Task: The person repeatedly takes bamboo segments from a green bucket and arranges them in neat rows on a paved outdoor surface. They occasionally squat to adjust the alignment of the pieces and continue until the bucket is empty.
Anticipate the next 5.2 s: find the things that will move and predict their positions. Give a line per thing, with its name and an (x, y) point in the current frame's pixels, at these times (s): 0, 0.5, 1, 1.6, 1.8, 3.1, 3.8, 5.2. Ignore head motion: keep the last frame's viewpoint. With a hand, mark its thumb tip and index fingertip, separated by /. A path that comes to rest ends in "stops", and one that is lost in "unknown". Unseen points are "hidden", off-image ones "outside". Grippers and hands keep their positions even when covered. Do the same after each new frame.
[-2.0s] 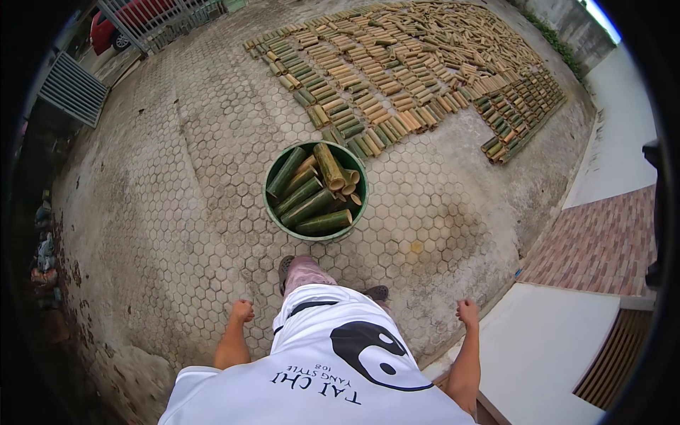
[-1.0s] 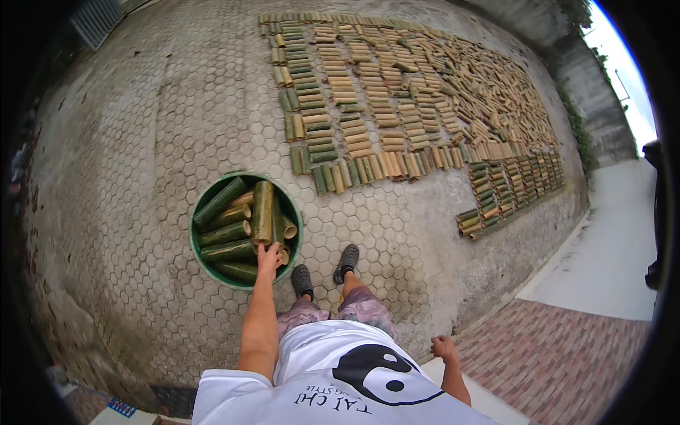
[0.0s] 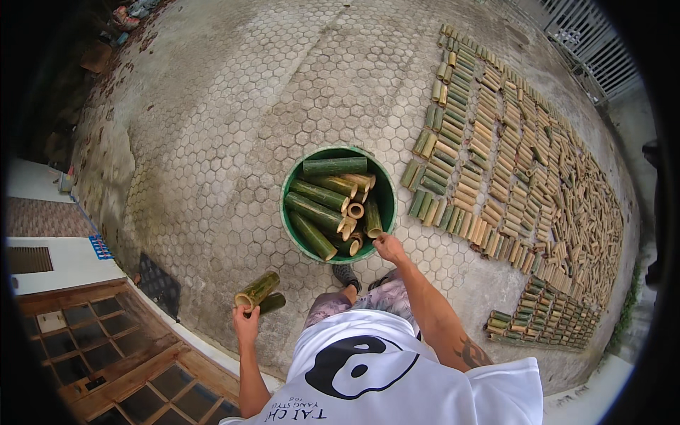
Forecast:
pair of green bamboo segments: (261, 293) (285, 416) (317, 405) (288, 384) (281, 368) (425, 268) (547, 276) (511, 304)
bunch of green bamboo segments: (321, 201) (321, 199) (321, 199) (317, 194) (335, 210) (458, 391) (511, 340) (512, 295)
left hand: (258, 309)/(251, 311) (292, 401)/(285, 405) (306, 400)/(297, 406) (287, 384)/(277, 390) (274, 377)/(266, 384) (422, 257)/(412, 253) (548, 269)/(543, 266) (502, 304)/(507, 296)
right hand: (375, 243)/(379, 242) (343, 221)/(356, 198) (340, 213)/(352, 198) (325, 209)/(341, 198) (347, 227)/(356, 205) (448, 396)/(451, 402) (500, 344)/(493, 352) (490, 297)/(485, 298)

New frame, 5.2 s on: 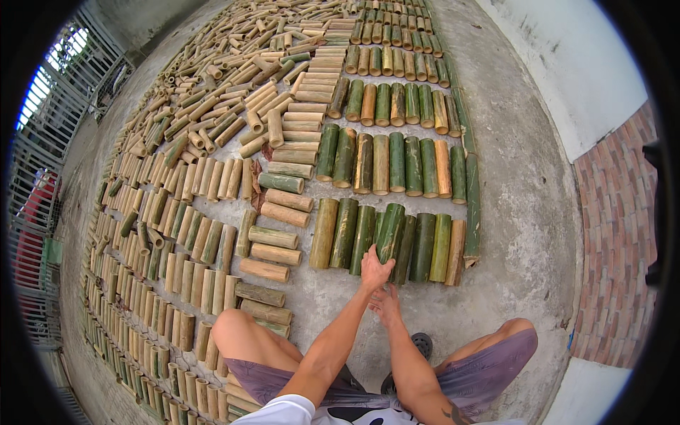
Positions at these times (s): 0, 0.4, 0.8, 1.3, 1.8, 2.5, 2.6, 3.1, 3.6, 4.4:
pair of green bamboo segments: (389, 233) (321, 216) (360, 227) (371, 234) (374, 242) stops
bunch of green bamboo segments: (363, 240) (363, 240) (380, 241) (388, 241) (393, 245) stops
left hand: (392, 261)/(372, 244) (330, 241)/(309, 228) (365, 256)/(343, 237) (375, 264)/(378, 245) (310, 233)/(310, 218) (295, 237)/(297, 212) (296, 248)/(301, 223) (285, 266)/(290, 244) (296, 269)/(291, 264) (223, 320)/(224, 317)
right hand: (380, 287)/(386, 284) (367, 286)/(369, 288) (370, 281)/(372, 263) (385, 276)/(390, 262) (370, 278)/(374, 266) (370, 307)/(373, 295) (369, 307)/(372, 295) (363, 309)/(365, 301) (369, 295)/(377, 284) (421, 323)/(424, 314)

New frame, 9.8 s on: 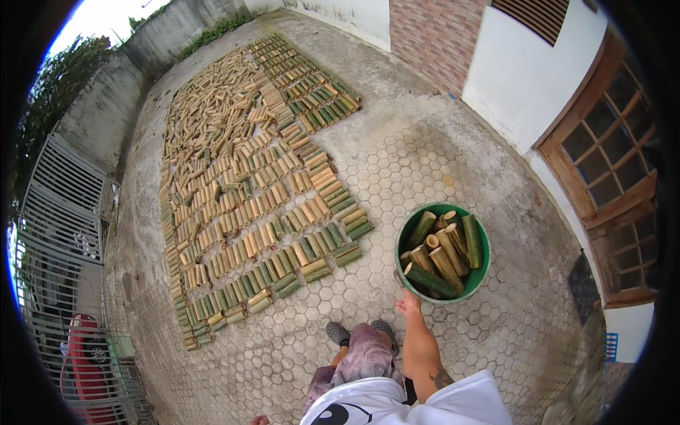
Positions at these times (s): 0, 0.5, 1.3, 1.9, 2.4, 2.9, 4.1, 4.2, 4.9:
green plastic bucket: (442, 253) (442, 253) (440, 255) (402, 297) (392, 328) (397, 324) (262, 381) (257, 381) (196, 387)
left hand: (265, 416)/(266, 414) (238, 387)/(239, 385) (263, 398)/(264, 399) (238, 412)/(239, 412) (268, 410)/(267, 406) outside outside outside (130, 401)/(132, 400)
right hand: (405, 287)/(403, 294) (411, 286)/(405, 295) (430, 293)/(428, 294) (395, 340)/(397, 343) (398, 371)/(403, 376) (402, 367)/(405, 370) (257, 394)/(263, 397) (254, 395)/(259, 397) (197, 397)/(199, 397)

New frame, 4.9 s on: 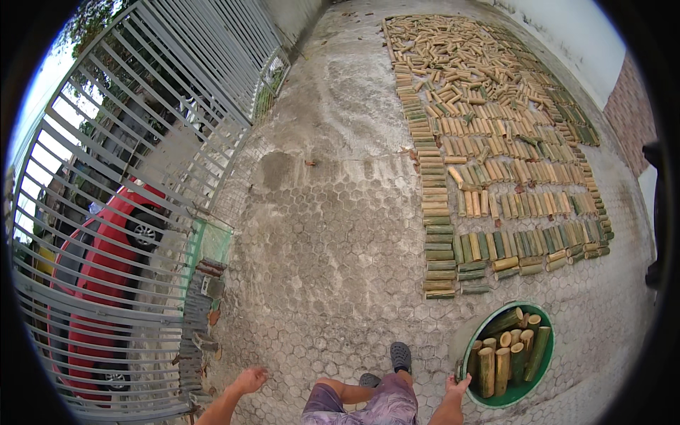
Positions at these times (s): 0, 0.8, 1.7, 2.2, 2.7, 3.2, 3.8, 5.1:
green plastic bucket: (504, 353) (400, 334) (341, 242) (341, 179) (348, 133) (338, 93) (336, 69) (338, 69)
left hand: (265, 378)/(264, 374) (232, 185)/(234, 185) (252, 98)/(252, 100) (246, 90)/(244, 93) (304, 32)/(304, 34) (290, 36)/(289, 38) (323, 17)/(322, 19) (340, 14)/(340, 16)
right hand: (471, 372)/(461, 373) (355, 308)/(350, 304) (328, 196)/(329, 198) (327, 143)/(328, 147) (336, 105)/(337, 109) (336, 71)/(337, 74) (340, 50)/(339, 53) (365, 25)/(366, 28)

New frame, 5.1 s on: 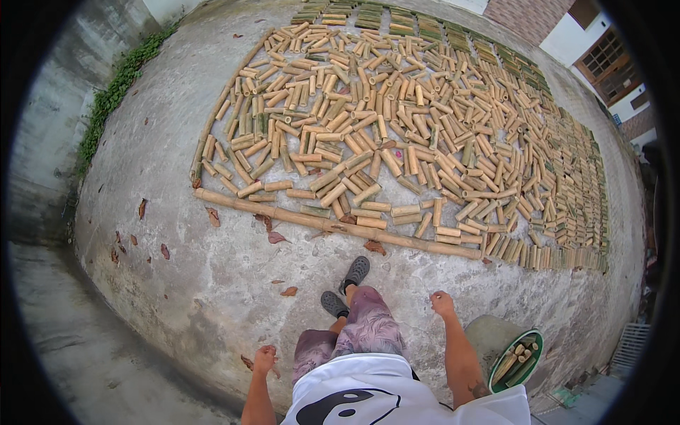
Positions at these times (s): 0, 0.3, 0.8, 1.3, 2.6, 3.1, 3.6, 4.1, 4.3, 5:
long dry bamboo pole: (338, 226) (338, 226) (338, 226) (329, 235) (291, 313) (284, 323) (304, 331) (298, 321) (299, 317) (309, 331)
left hand: (273, 349)/(276, 349) (303, 317)/(303, 317) (315, 228)/(308, 236) (317, 226)/(315, 232) (263, 292)/(264, 297) (268, 310)/(269, 315) (269, 313)/(270, 317) (271, 316)/(268, 320) (272, 316)/(265, 322) (267, 313)/(266, 316)
right hand: (429, 297)/(432, 296) (394, 264)/(397, 261) (393, 246)/(394, 237) (396, 254)/(395, 243) (340, 344)/(344, 331) (344, 353)/(347, 340) (346, 349)/(347, 337) (350, 336)/(348, 325) (349, 333)/(347, 320) (343, 342)/(343, 333)

